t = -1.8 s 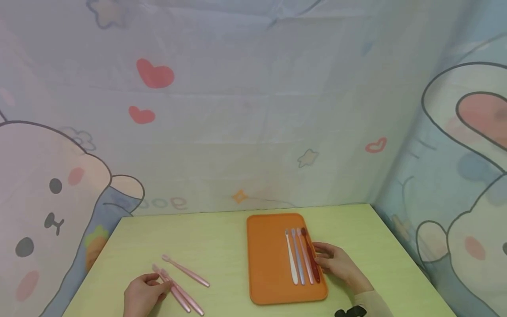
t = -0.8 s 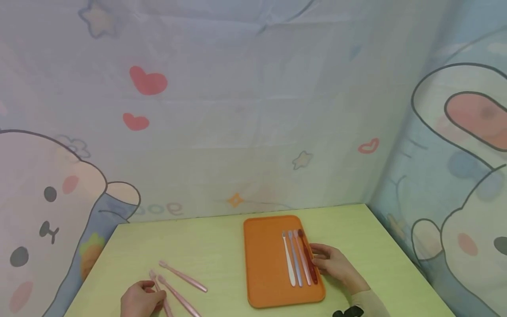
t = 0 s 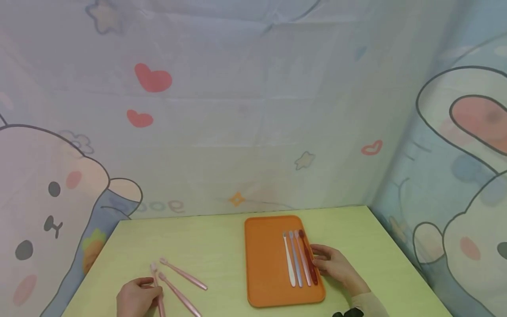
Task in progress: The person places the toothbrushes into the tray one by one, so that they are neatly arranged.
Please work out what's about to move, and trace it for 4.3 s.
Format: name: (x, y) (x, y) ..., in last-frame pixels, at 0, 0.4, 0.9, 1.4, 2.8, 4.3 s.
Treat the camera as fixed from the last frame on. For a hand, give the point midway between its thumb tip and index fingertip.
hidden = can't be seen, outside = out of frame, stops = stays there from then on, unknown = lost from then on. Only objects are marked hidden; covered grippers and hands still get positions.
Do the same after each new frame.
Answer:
pink toothbrush: (158, 291) (156, 290) (166, 277) (196, 267) (258, 263) (276, 259)
left hand: (162, 278) (160, 272) (168, 258) (197, 248) (257, 246) (273, 243)

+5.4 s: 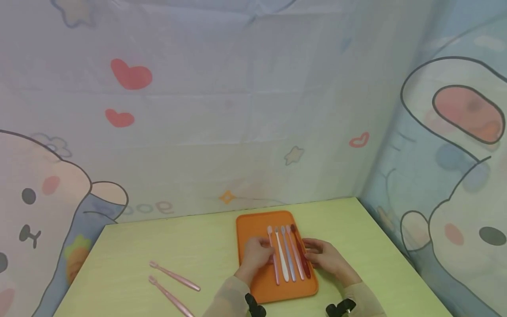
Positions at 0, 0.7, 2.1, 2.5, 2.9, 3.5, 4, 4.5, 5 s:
left hand: (270, 240) (270, 242) (270, 240) (264, 237) (243, 238) (191, 246) (160, 261) (156, 275) (162, 278)

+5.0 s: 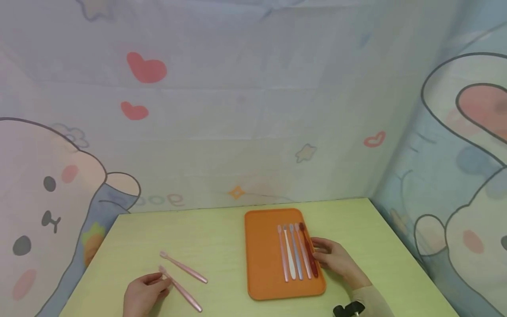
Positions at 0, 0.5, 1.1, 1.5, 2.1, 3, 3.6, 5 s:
pink toothbrush: (181, 289) (180, 288) (179, 288) (175, 287) (174, 288) (171, 286) (168, 285) (186, 265)
left hand: (172, 269) (175, 269) (177, 269) (174, 268) (175, 269) (174, 270) (172, 268) (189, 248)

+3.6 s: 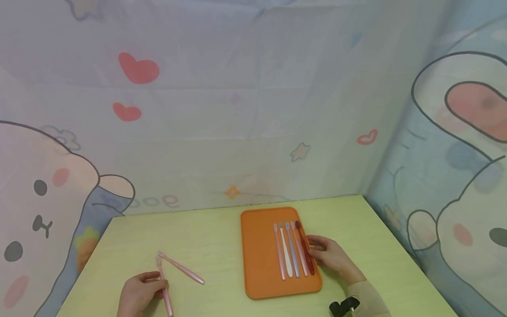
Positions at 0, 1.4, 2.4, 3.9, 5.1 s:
pink toothbrush: (165, 287) (183, 267) (243, 260) (269, 253) (273, 252)
left hand: (168, 270) (185, 249) (241, 242) (265, 240) (269, 239)

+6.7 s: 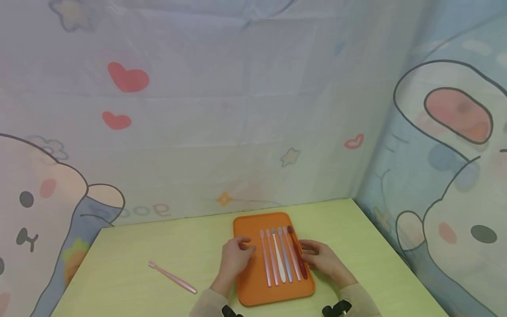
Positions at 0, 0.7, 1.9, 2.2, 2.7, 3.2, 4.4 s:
left hand: (251, 239) (237, 235) (187, 246) (171, 256) (167, 263) (174, 263) (175, 266)

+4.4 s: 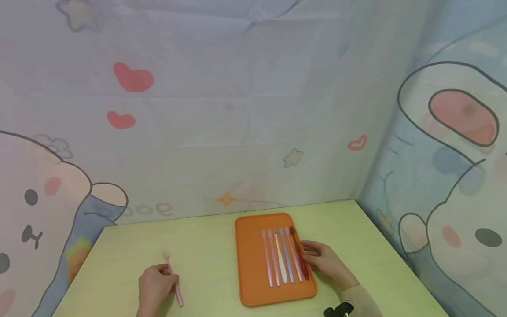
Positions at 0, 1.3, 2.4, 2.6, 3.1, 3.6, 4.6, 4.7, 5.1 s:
pink toothbrush: (174, 279) (172, 276) (171, 275) (171, 274) (175, 273) (190, 269) (248, 257) (250, 258) (255, 260)
left hand: (177, 265) (177, 264) (176, 263) (176, 262) (179, 261) (192, 257) (248, 247) (249, 248) (254, 250)

